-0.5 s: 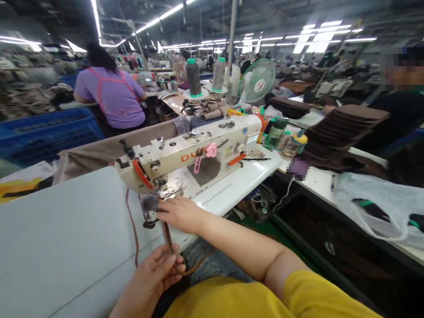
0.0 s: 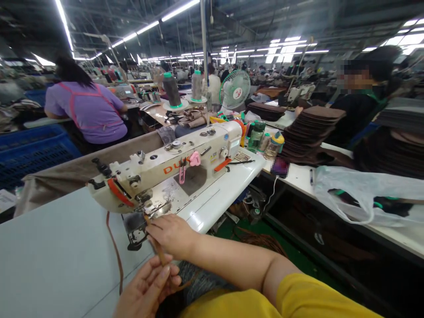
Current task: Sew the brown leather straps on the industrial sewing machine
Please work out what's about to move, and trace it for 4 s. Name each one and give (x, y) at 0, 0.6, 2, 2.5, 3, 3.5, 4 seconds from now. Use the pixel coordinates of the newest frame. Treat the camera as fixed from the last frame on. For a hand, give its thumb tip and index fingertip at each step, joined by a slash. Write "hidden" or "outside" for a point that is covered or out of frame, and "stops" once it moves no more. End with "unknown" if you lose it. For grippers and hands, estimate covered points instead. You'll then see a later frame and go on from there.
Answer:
brown leather strap: (160, 251) (156, 222) (176, 211) (176, 217) (177, 224) (162, 245) (159, 243)
left hand: (169, 265)/(169, 257) (145, 227)/(151, 215) (164, 219)/(168, 221) (171, 218)/(176, 224) (171, 230)/(174, 232) (156, 233)/(158, 228) (149, 224)/(152, 219)
right hand: (146, 239)/(150, 233) (162, 222)/(157, 223) (182, 202)/(183, 201) (178, 209)/(180, 210) (178, 211)/(178, 216) (169, 252)/(166, 261) (166, 263)/(158, 273)

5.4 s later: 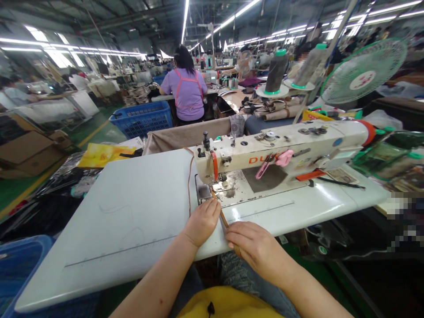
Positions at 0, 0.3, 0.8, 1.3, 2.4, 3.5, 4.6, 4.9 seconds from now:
brown leather strap: (224, 221) (224, 218) (222, 216) (222, 219) (225, 223) (226, 227) (233, 239) (233, 239)
right hand: (232, 243)/(224, 240) (226, 239)/(224, 234) (225, 241)/(223, 231) (225, 248)/(224, 237) (234, 253)/(227, 247) (232, 279)/(231, 258) (250, 290)/(254, 299) (247, 286)/(263, 299)

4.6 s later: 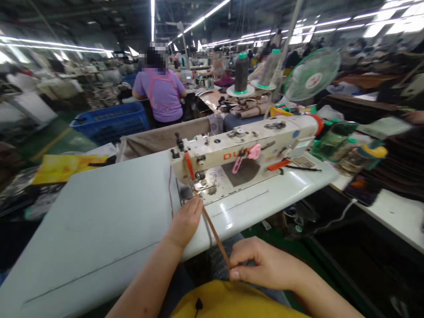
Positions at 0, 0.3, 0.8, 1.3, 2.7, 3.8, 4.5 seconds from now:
brown leather strap: (214, 232) (214, 232) (214, 234) (216, 237) (217, 239) (217, 239) (222, 248)
right hand: (228, 275)/(233, 283) (226, 273)/(242, 281) (227, 275)/(239, 284) (234, 290)/(248, 291) outside/(252, 306) outside/(262, 315) outside

